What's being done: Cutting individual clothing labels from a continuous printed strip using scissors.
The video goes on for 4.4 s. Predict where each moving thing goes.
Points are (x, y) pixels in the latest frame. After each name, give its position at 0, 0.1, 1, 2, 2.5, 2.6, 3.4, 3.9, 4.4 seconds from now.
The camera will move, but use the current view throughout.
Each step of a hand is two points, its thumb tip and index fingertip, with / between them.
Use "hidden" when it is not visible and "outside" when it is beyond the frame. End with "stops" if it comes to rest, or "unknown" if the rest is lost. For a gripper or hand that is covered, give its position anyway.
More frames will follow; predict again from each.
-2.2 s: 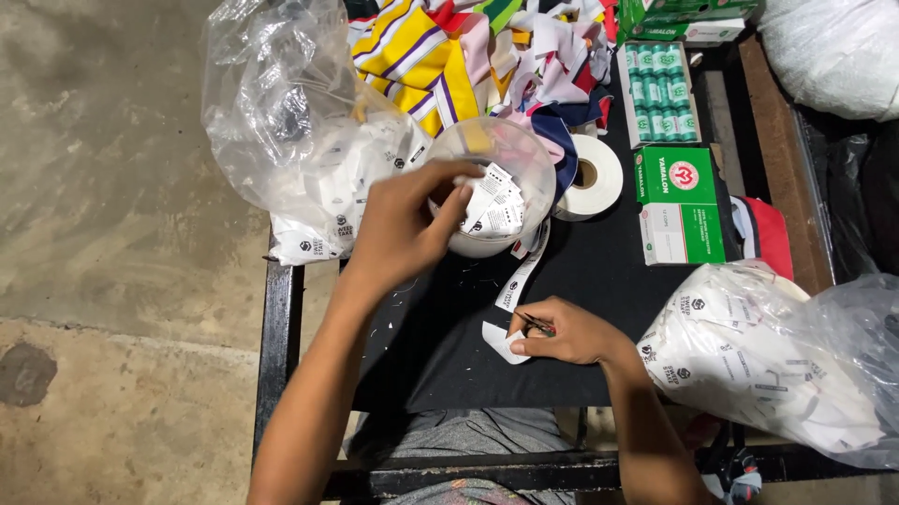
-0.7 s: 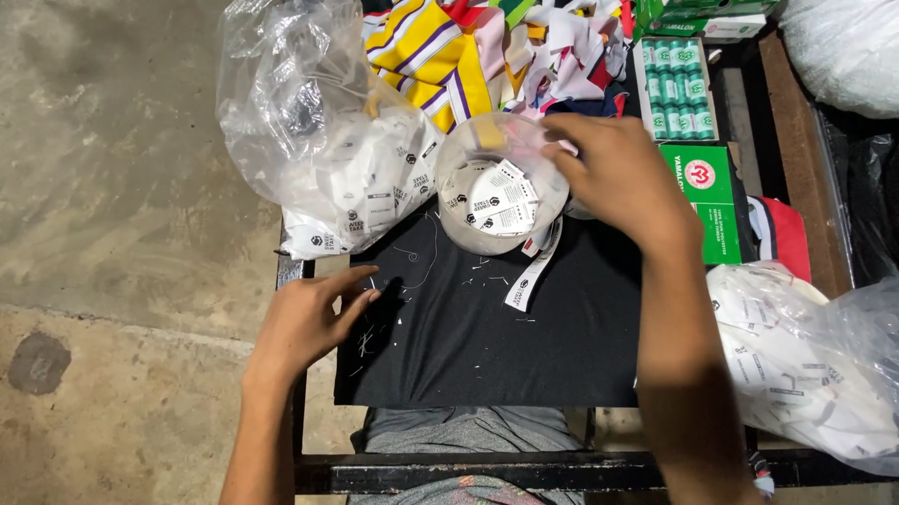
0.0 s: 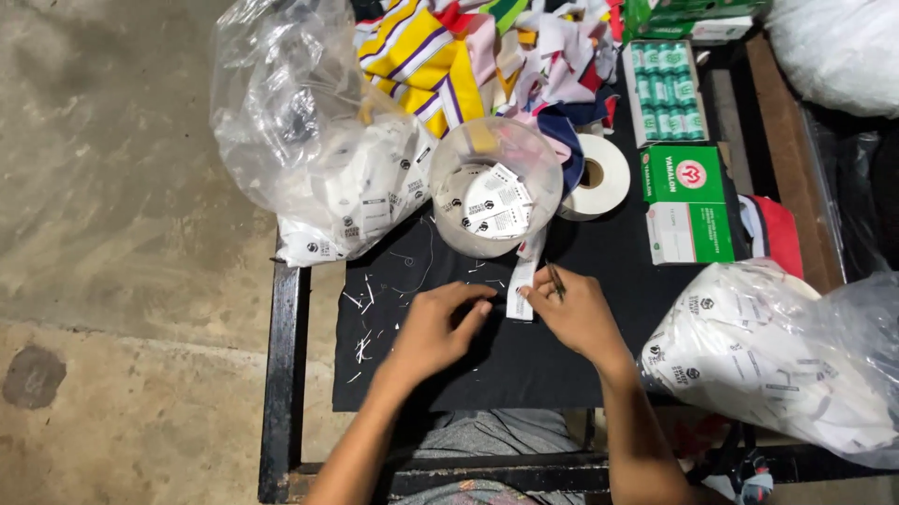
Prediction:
small thread snips: (558, 283) (564, 289) (613, 256) (532, 304) (523, 310) stops
printed white label strip: (524, 283) (528, 288) (509, 305) (493, 298) stops
left hand: (488, 308)/(498, 294) (504, 298)/(509, 280) (502, 335)/(508, 328) (494, 312)/(501, 290) (497, 315)/(506, 291) (500, 316)/(509, 292) stops
right hand: (528, 291)/(532, 291) (532, 297)/(534, 299) (583, 243)/(583, 231) (537, 304)/(509, 295) (530, 316)/(511, 305) (529, 315)/(510, 304) stops

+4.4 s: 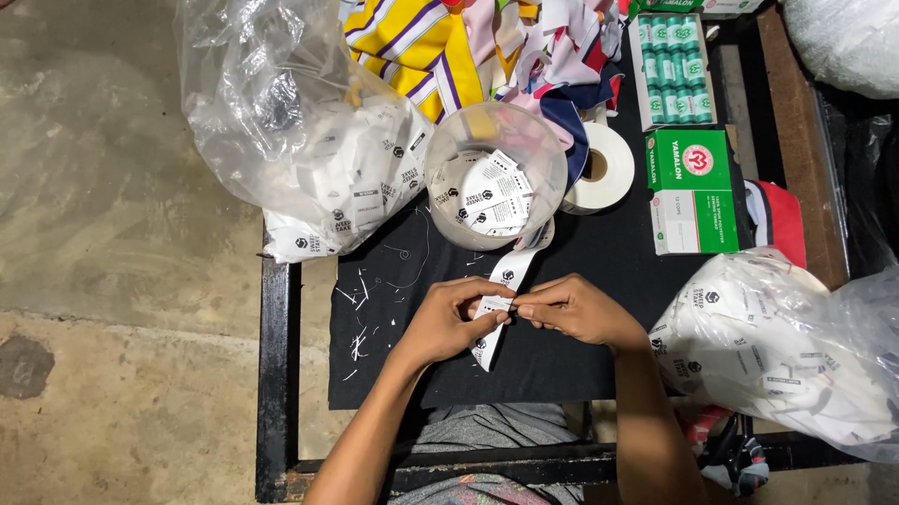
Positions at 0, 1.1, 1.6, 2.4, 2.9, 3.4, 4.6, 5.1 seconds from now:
right hand: (523, 312)/(501, 302) (523, 311)/(501, 301) (521, 311)/(500, 303) (520, 311)/(499, 306) (518, 311)/(500, 302) (514, 312)/(504, 313) (509, 314)/(513, 326) (512, 315)/(515, 323)

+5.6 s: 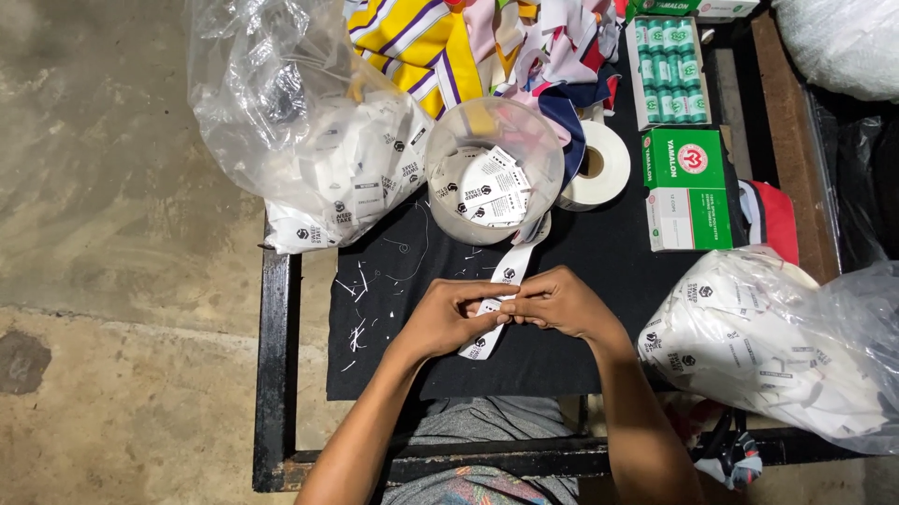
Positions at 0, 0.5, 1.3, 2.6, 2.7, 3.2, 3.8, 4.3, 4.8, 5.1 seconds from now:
small thread snips: hidden (514, 295) (538, 272) (533, 284) (534, 282) (537, 280) (535, 287) (537, 287) (521, 291) (466, 308)
printed white label strip: (494, 297) (524, 257) stops
white clothing label: hidden (456, 282) (476, 278) (479, 297) (479, 291) (477, 284) (451, 272) (465, 286) (453, 336) (487, 451)
left hand: (504, 320)/(515, 290) (468, 272)/(458, 240) (445, 255)/(441, 239) (488, 289)/(486, 279) (490, 294)/(487, 279) (490, 289)/(489, 278) (457, 260)/(458, 254) (473, 270)/(475, 265) (472, 322)/(478, 306) (498, 465)/(515, 463)
right hand: (505, 309)/(508, 316) (481, 329)/(478, 303) (504, 282)/(505, 272) (498, 288)/(494, 286) (502, 286)/(499, 285) (505, 282)/(502, 289) (501, 287)/(501, 301) (503, 286)/(500, 293) (490, 295)/(487, 299) (432, 315)/(442, 322)

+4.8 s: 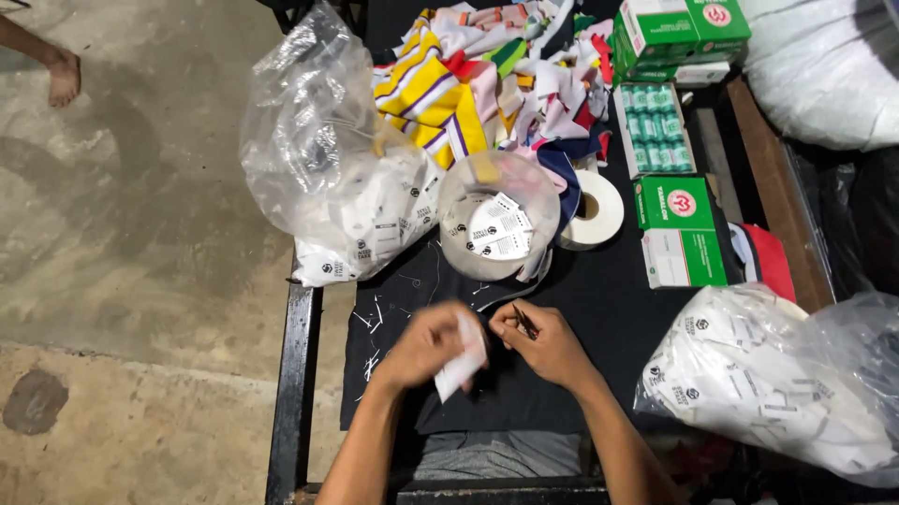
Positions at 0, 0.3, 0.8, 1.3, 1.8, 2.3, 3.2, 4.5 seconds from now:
small thread snips: (524, 321) (473, 336) (485, 315) (532, 307) (542, 317) (537, 322) (544, 326) (595, 289)
printed white label strip: (523, 290) (523, 290) (523, 290) (523, 290) (523, 290) (523, 290) (515, 307) (507, 328)
white clothing label: (461, 361) (493, 470) (493, 451) (492, 340) (518, 209) hidden hidden hidden
left hand: (478, 347)/(484, 333) (504, 482)/(520, 483) (520, 458)/(532, 455) (493, 339)/(498, 334) (532, 205)/(539, 198) (506, 228)/(518, 226) (501, 228)/(515, 232) (512, 341)/(520, 334)
right hand: (495, 325)/(493, 329) (441, 342)/(451, 350) (453, 318)/(444, 318) (500, 308)/(488, 298) (516, 315)/(507, 316) (514, 319)/(503, 316) (513, 328)/(525, 333) (567, 278)/(568, 258)

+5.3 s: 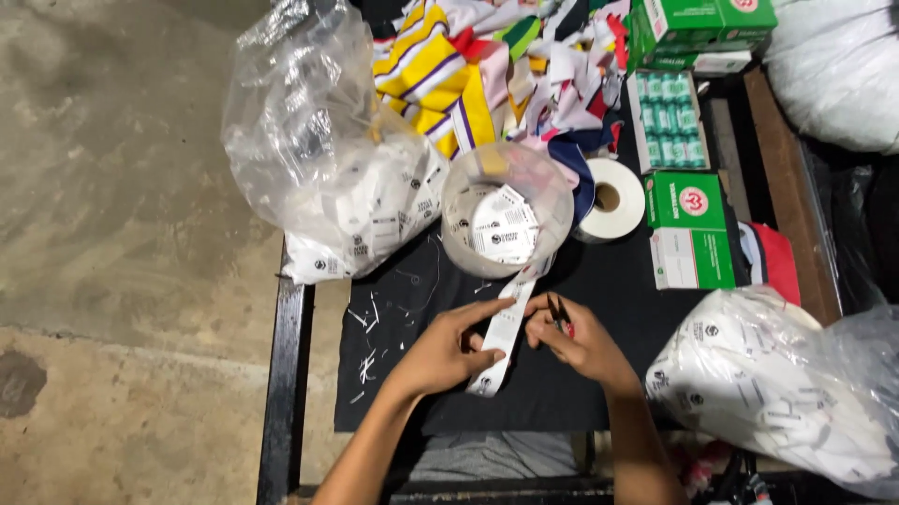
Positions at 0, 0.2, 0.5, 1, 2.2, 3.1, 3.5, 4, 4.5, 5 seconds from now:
small thread snips: (559, 317) (558, 315) (557, 314) (560, 309) (609, 289) (562, 328) (560, 334) (553, 346) (544, 339) (540, 341)
left hand: (501, 353)/(512, 299) (506, 361)/(516, 295) (514, 354)/(515, 282) (518, 350)/(525, 286) (511, 328)/(521, 307) (479, 337)/(499, 318) (496, 334)/(498, 301) (499, 327)/(501, 306) (504, 348)/(511, 325) (503, 352)/(517, 334)
right hand: (532, 325)/(523, 315) (523, 320)/(520, 318) (521, 317)/(517, 318) (523, 308)/(524, 309) (580, 276)/(579, 267) (534, 333)/(521, 328) (555, 315)/(518, 311) (535, 334)/(521, 328) (539, 335)/(518, 342) (542, 339)/(519, 338)

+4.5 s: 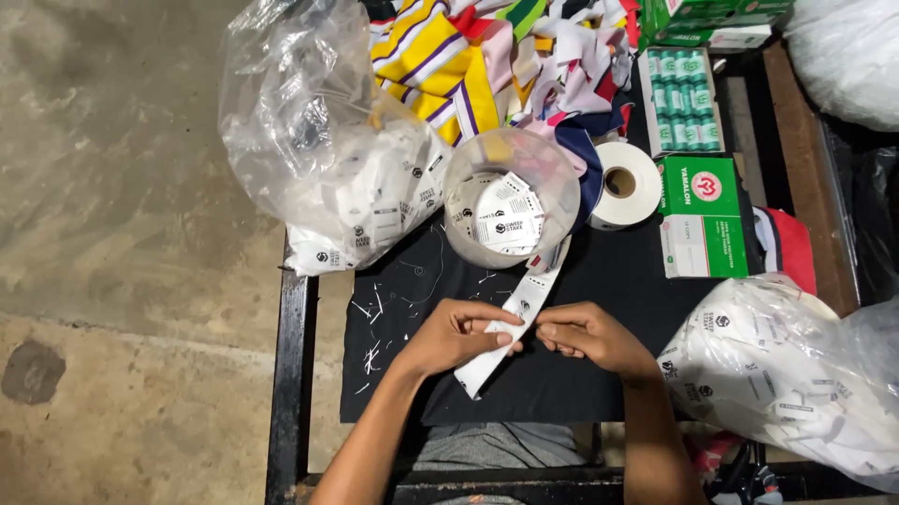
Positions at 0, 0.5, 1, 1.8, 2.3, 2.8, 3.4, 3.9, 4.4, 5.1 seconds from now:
small thread snips: (551, 332) (546, 334) (539, 331) (533, 329) stops

